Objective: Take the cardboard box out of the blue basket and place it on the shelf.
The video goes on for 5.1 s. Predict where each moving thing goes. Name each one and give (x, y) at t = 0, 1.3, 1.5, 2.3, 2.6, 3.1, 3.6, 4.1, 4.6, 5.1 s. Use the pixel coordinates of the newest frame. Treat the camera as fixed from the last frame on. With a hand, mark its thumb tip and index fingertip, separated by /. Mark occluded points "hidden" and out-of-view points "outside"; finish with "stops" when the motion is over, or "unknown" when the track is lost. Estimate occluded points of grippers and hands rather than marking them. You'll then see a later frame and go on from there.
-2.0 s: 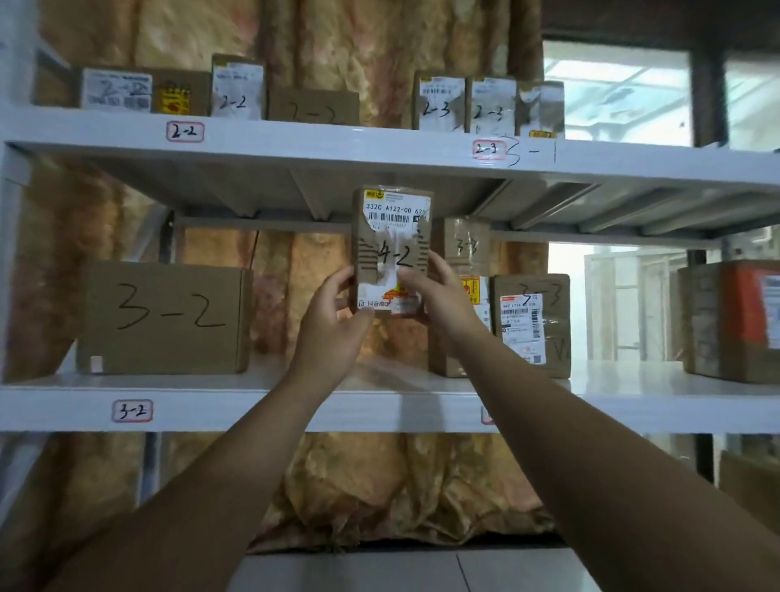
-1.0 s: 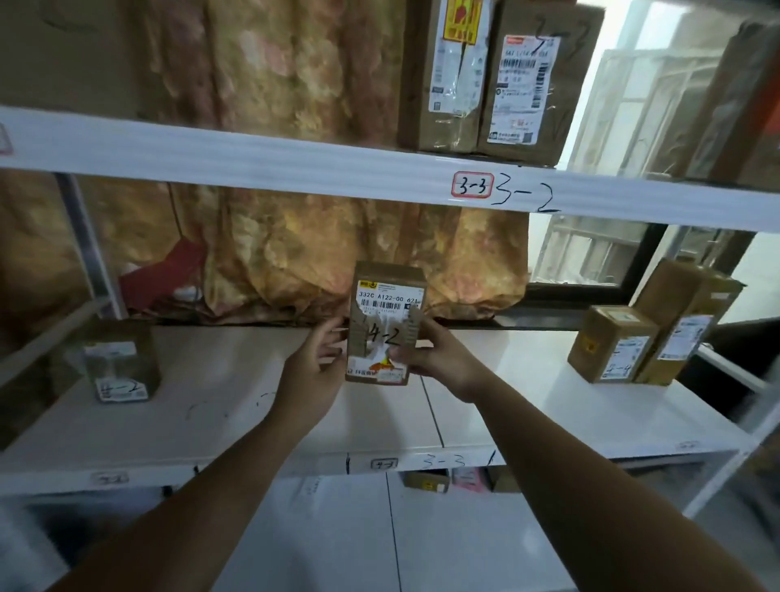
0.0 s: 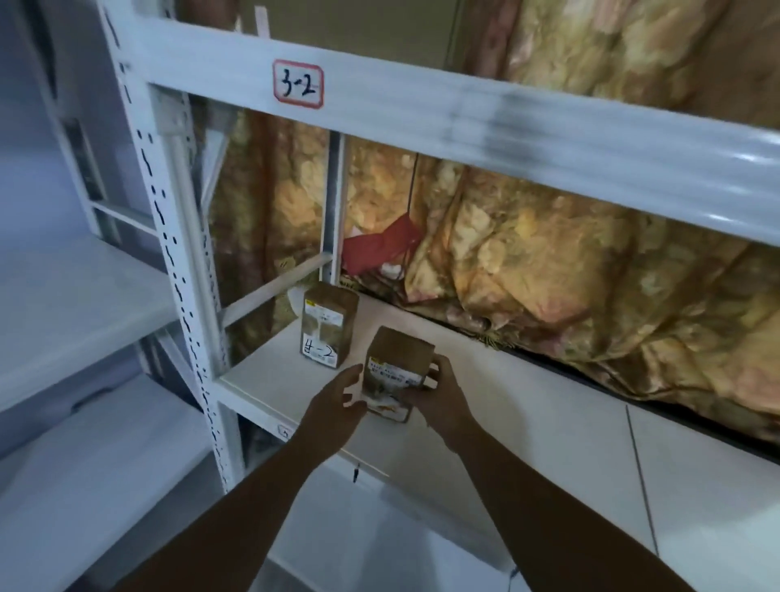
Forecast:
small cardboard box marked 4-2: (396, 372) (366, 336) stops
left hand: (364, 402)/(365, 368) (304, 360)/(320, 322) (256, 386)/(270, 353) outside outside outside outside outside outside outside
right hand: (393, 393)/(417, 359) (362, 382)/(357, 395) (303, 379)/(301, 355) outside outside outside outside outside outside outside

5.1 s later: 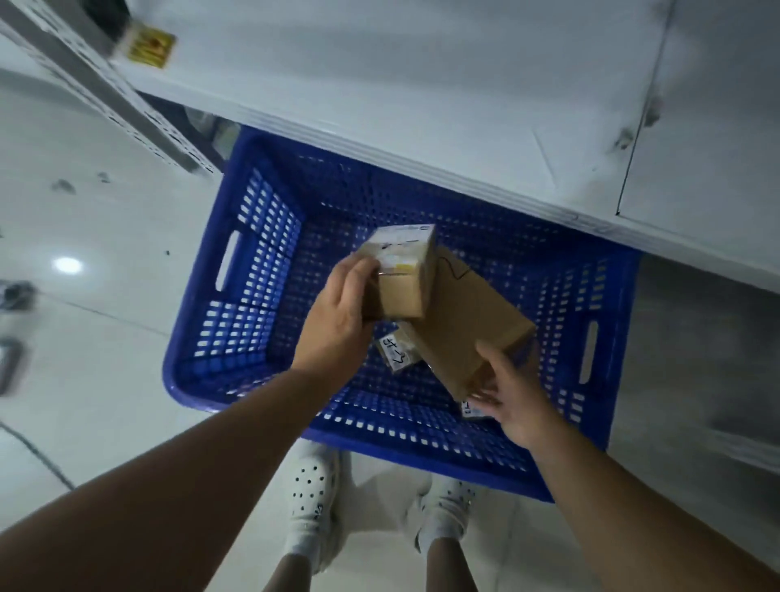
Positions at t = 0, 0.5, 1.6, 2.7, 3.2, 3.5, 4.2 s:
labelled cardboard box marked 2-4: (399, 271) (430, 270) hidden hidden hidden hidden hidden
plain cardboard box marked 3-2: (467, 322) (504, 320) hidden hidden hidden hidden hidden
left hand: (363, 320)/(372, 259) (452, 437)/(395, 317) unknown
right hand: (472, 345)/(512, 331) (460, 364)/(531, 333) unknown

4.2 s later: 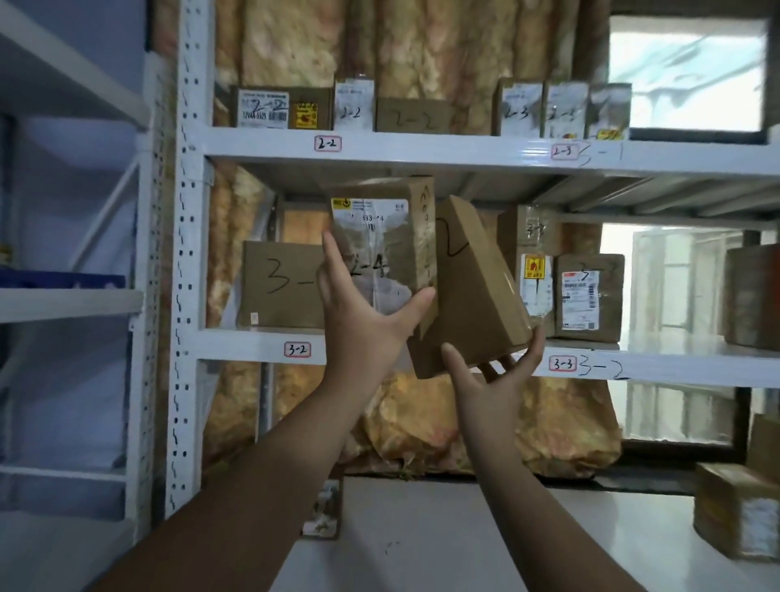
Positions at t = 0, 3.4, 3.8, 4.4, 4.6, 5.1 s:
labelled cardboard box marked 2-4: (383, 254) outside outside outside outside hidden
plain cardboard box marked 3-2: (469, 288) hidden outside outside (775, 329) (752, 349)
left hand: (428, 290)/(327, 224) outside outside (765, 264)/(719, 232) (711, 301)/(689, 287) (680, 324)/(657, 320)

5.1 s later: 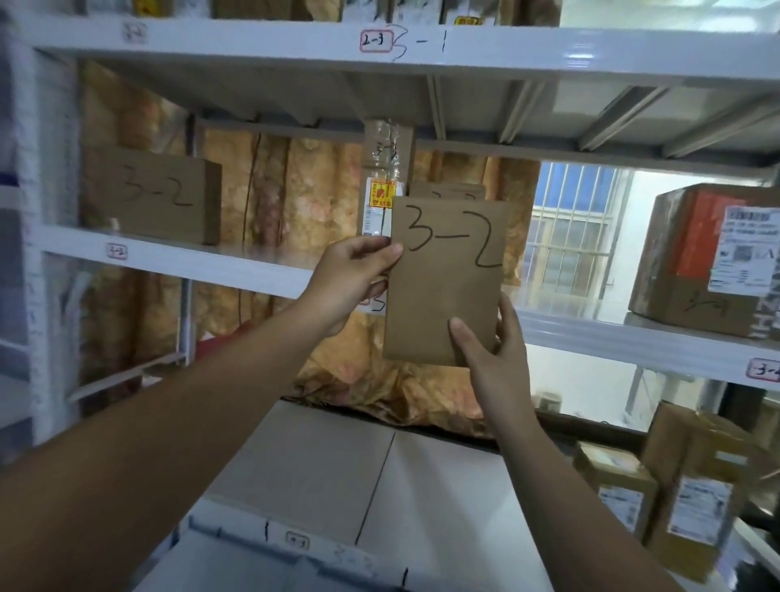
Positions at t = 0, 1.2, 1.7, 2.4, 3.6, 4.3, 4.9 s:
plain cardboard box marked 3-2: (445, 281) (273, 191) (246, 208) (229, 206) (208, 203) (208, 203) hidden
left hand: (399, 248)/(398, 246) (196, 221)/(193, 208) (179, 230)/(164, 208) (183, 233)/(159, 188) (152, 214)/(158, 198) outside unknown
right hand: (454, 315)/(491, 280) (262, 211)/(322, 168) (244, 227)/(294, 201) (231, 234)/(259, 214) (240, 181)/(259, 161) outside outside

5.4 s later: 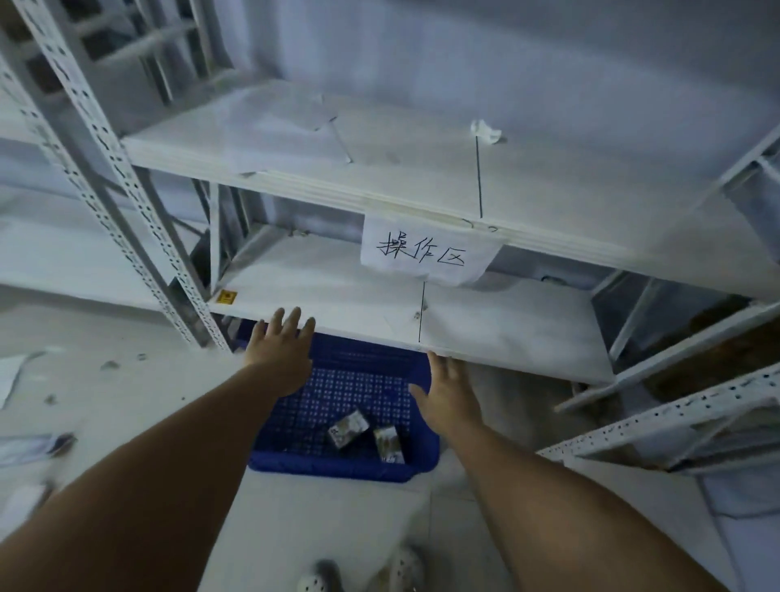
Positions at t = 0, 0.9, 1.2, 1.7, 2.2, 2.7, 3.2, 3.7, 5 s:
small cardboard box marked 4-3: (349, 428) (349, 428) (349, 428) (349, 428) (351, 427) (351, 410) (380, 383) (432, 332) (696, 274)
small cardboard box marked 4-3: (389, 446) (389, 446) (389, 446) (389, 446) (389, 441) (377, 421) (401, 393) (452, 355) outside
left hand: (311, 354)/(310, 312) (352, 400)/(352, 381) (342, 422)/(349, 404) (336, 448)/(339, 433) (349, 448)/(331, 421) (357, 424)/(330, 404) (392, 396)/(374, 389) (447, 363)/(408, 323) (667, 265)/(683, 273)
right hand: (409, 382)/(430, 348) (408, 411)/(419, 406) (389, 438)/(399, 430) (382, 454)/(390, 444) (380, 463)/(405, 438) (373, 422)/(379, 426) (400, 392)/(397, 399) (438, 361)/(433, 364) outside

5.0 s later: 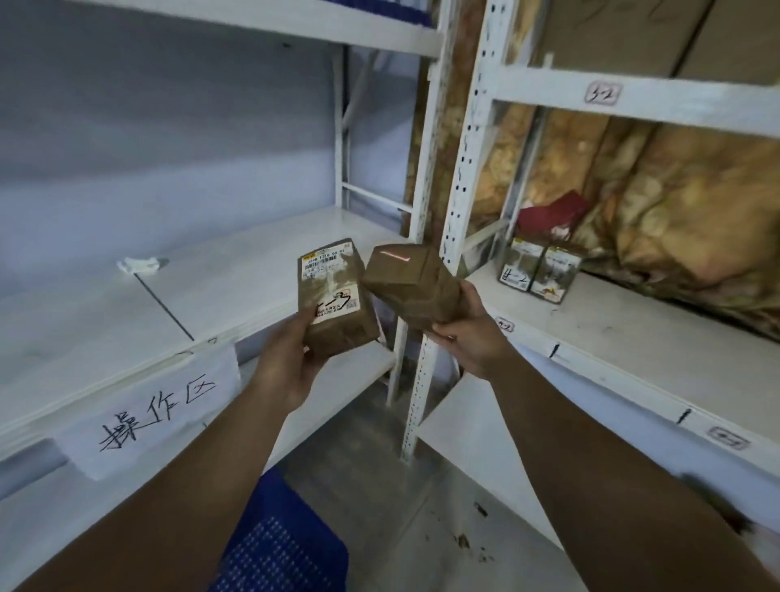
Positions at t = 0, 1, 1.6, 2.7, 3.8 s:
small cardboard box marked 4-3: (336, 297) (576, 275) (630, 232) (748, 292) (779, 359)
small cardboard box marked 4-3: (411, 284) (664, 298) (770, 254) outside outside
left hand: (318, 304)/(330, 302) (579, 280)/(564, 276) (618, 234)/(611, 222) (728, 296)/(728, 283) (768, 388)/(753, 347)
right hand: (431, 331)/(435, 280) (667, 306)/(646, 281) outside outside outside

